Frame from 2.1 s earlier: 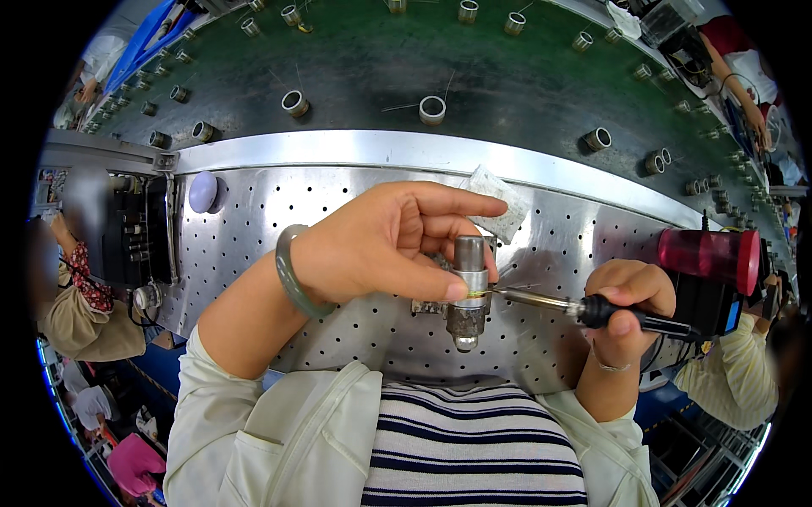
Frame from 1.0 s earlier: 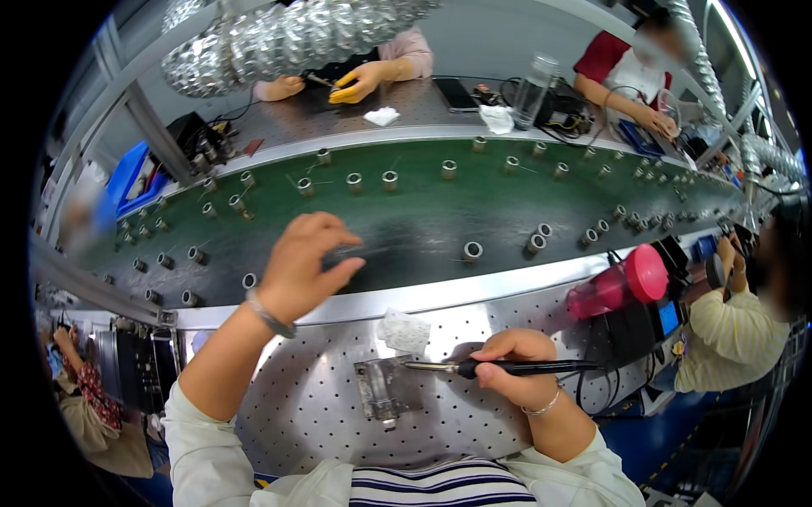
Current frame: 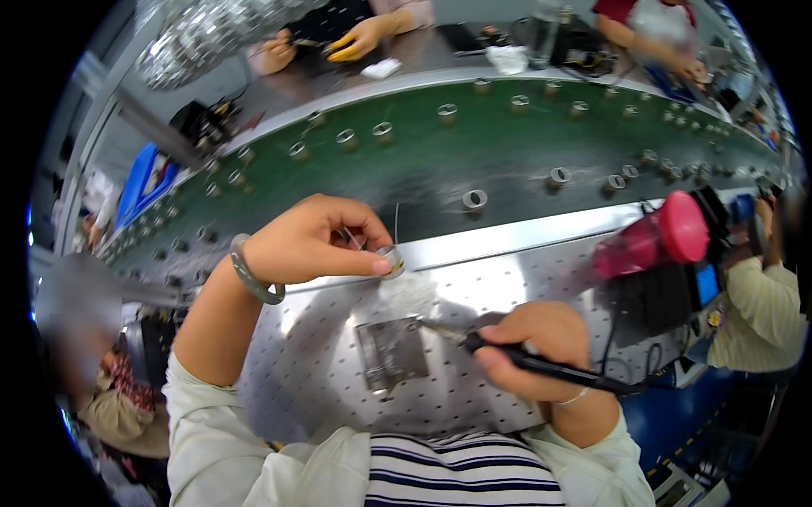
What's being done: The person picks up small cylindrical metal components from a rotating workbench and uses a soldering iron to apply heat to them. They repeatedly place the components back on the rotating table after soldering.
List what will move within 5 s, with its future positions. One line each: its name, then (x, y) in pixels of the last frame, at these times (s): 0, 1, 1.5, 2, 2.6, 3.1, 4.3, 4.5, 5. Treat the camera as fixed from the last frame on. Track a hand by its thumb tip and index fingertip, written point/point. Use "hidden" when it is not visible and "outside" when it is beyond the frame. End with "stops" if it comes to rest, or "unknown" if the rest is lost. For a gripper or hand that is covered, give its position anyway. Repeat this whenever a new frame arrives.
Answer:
black-handled soldering iron: (497, 349) (480, 354) (480, 356) (481, 356) (480, 360) (488, 352) (483, 354) stops
small metal cylinder with wire leads: (391, 260) (370, 357) (374, 352) (376, 353) (374, 354) (377, 354) (386, 355) stops
left hand: (387, 269)/(386, 254) (375, 369)/(379, 347) (373, 371)/(370, 357) (372, 374)/(370, 357) (375, 360)/(405, 300) (373, 364)/(405, 291) (378, 364)/(410, 295) stops
right hand: (480, 351)/(492, 336) (485, 360)/(488, 337) (486, 368)/(488, 340) (484, 370)/(487, 342) (481, 372)/(485, 345) (497, 361)/(502, 333) (487, 366)/(492, 337) stops

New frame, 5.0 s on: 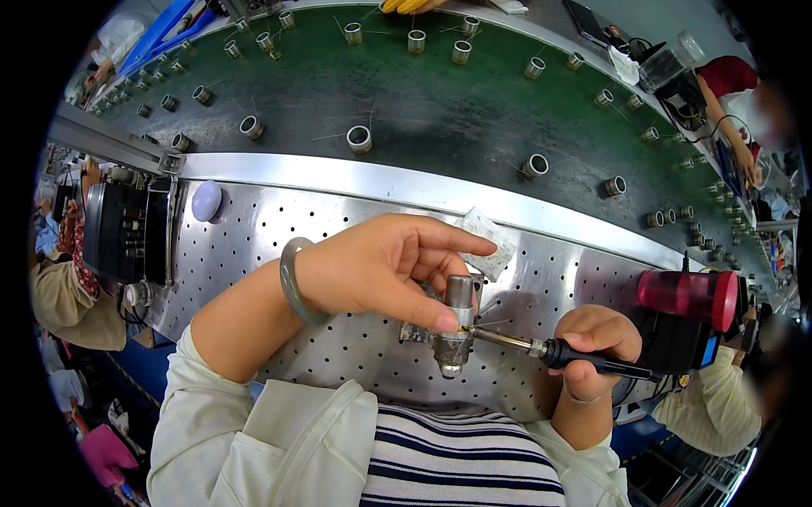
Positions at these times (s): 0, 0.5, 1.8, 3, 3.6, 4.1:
black-handled soldering iron: (560, 354) (561, 355) (586, 323) (555, 344) (583, 319) (560, 353)
small metal cylinder with wire leads: (459, 319) (461, 320) (237, 68) (220, 91) stops
small metal cylinder with wire leads: (615, 186) (615, 186) (615, 186) (616, 212) (468, 316) (474, 326)
left hand: (445, 331)/(493, 252) (452, 329)/(496, 246) (266, 81)/(259, 67) (566, 216)/(576, 200) (448, 303)/(474, 279) (442, 329)/(466, 298)
right hand: (561, 367)/(575, 340) (561, 368)/(575, 341) (609, 329)/(600, 314) (541, 342)/(562, 329) (600, 320)/(596, 311) (567, 361)/(575, 338)

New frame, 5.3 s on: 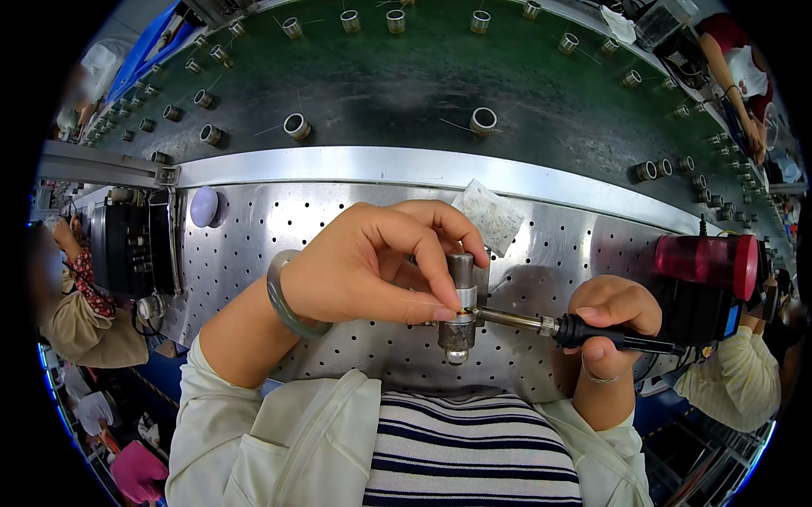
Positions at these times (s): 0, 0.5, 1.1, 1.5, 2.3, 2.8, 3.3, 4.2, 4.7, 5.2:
black-handled soldering iron: (574, 331) (574, 335) (587, 325) (579, 323) (577, 328) (581, 328) (577, 329) (591, 292) (572, 319) (575, 334)
small metal cylinder with wire leads: (463, 300) (459, 302) (458, 304) (459, 303) (461, 300) (461, 300) (463, 299) (278, 144) (214, 89) (214, 89)
small metal cylinder with wire leads: (646, 171) (646, 171) (646, 171) (646, 171) (646, 171) (646, 171) (646, 171) (646, 171) (612, 157) hidden
left hand: (441, 321)/(448, 302) (448, 308)/(491, 230) (441, 316)/(488, 224) (446, 313)/(482, 222) (447, 311)/(485, 221) (452, 314)/(484, 221) (458, 311)/(487, 220) (265, 66)/(251, 44) (596, 163)/(625, 148) (626, 160)/(641, 126)
right hand: (572, 349)/(587, 315) (570, 351)/(585, 319) (598, 340)/(605, 307) (586, 337)/(596, 306) (581, 342)/(591, 312) (586, 344)/(596, 311) (579, 346)/(592, 312) (598, 295)/(599, 281) (556, 317)/(578, 305) (556, 331)/(578, 318)

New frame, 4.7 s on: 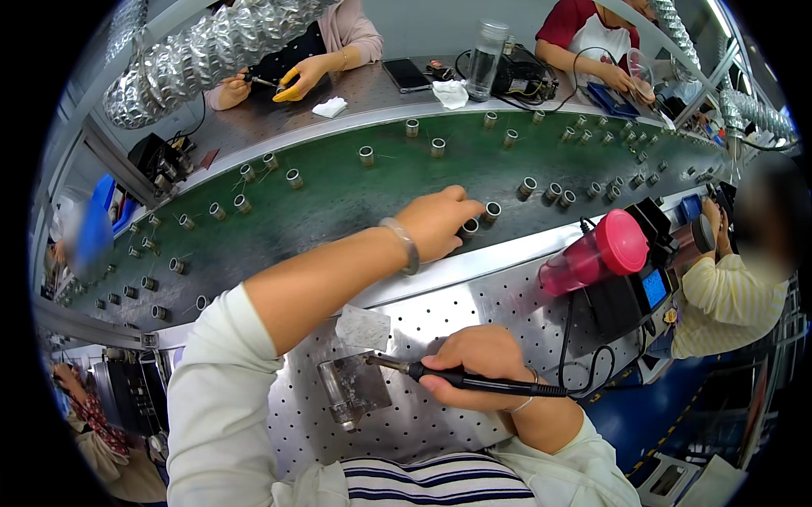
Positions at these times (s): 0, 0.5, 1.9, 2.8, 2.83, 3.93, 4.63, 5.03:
small metal cylinder with wire leads: (469, 228) hidden (327, 385) (338, 384) (338, 384) (329, 384) (336, 384) (337, 384)
left hand: (457, 240)/(477, 215) (482, 223)/(487, 186) (343, 396)/(345, 368) (343, 402)/(339, 389) (343, 402)/(339, 389) (336, 394)/(359, 329) (345, 395)/(364, 333) (346, 393)/(366, 332)
right hand: (426, 378)/(436, 365) (428, 387)/(437, 374) (446, 389)/(445, 366) (445, 395)/(443, 368) (445, 396)/(443, 369) (457, 381)/(458, 358) (449, 385)/(450, 362) (448, 390)/(448, 362)

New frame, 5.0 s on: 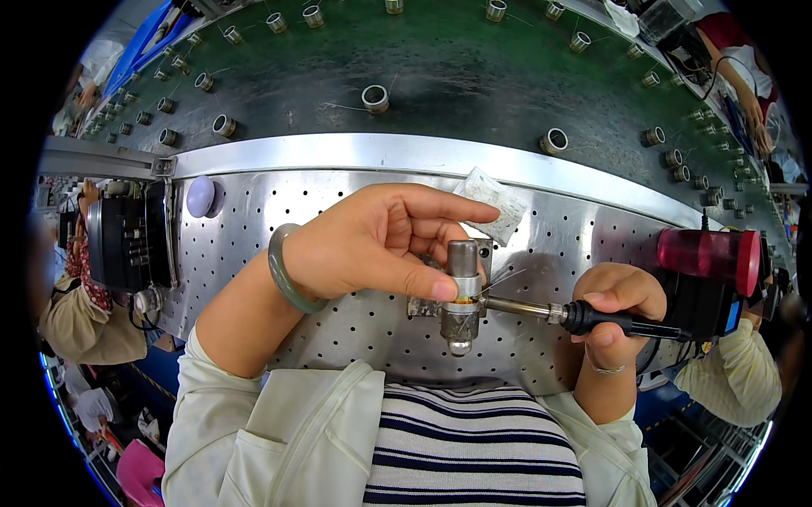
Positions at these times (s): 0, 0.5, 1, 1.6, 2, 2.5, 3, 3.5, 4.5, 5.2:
black-handled soldering iron: (581, 318) (584, 319) (582, 320) (587, 318) (586, 319) (609, 306) (597, 284) (579, 285) (573, 307) (588, 277)
small metal cylinder with wire leads: (463, 290) (467, 289) (469, 289) (474, 289) (476, 289) (479, 275) (236, 72) hidden hidden hidden
small metal cylinder with wire leads: (653, 136) (653, 136) (653, 136) (653, 136) (653, 136) (653, 136) (653, 136) (653, 136) (670, 145) (490, 242)
right hand: (584, 336)/(596, 300) (586, 338)/(599, 301) (578, 340)/(596, 304) (586, 336)/(600, 300) (586, 332)/(600, 302) (626, 312)/(627, 288) (617, 289)/(611, 272) (563, 284)/(576, 272) (556, 296)/(581, 283) (585, 281)/(595, 269)

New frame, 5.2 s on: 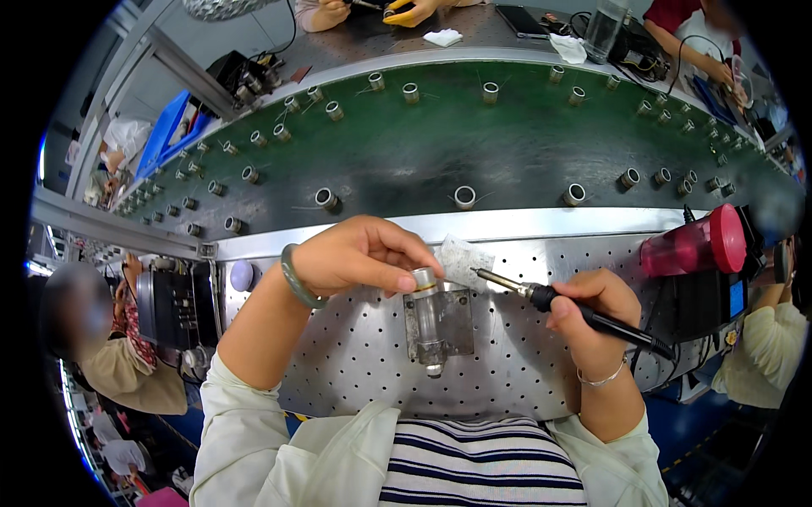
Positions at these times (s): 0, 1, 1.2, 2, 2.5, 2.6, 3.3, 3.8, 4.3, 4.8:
black-handled soldering iron: (552, 300) (540, 336) (539, 335) (540, 338) stops
small metal cylinder with wire leads: (424, 281) (433, 325) (433, 326) (435, 325) stops
left hand: (412, 290)/(436, 271) (432, 332)/(451, 295) (430, 337)/(438, 314) unknown
right hand: (548, 304)/(558, 292) (547, 345)/(551, 321) (543, 348)/(549, 320) (542, 354)/(550, 321) (540, 357)/(548, 324) (540, 357)/(548, 324) (555, 346)/(559, 315) (551, 346)/(557, 315) (547, 350)/(553, 319) (545, 351)/(553, 323)

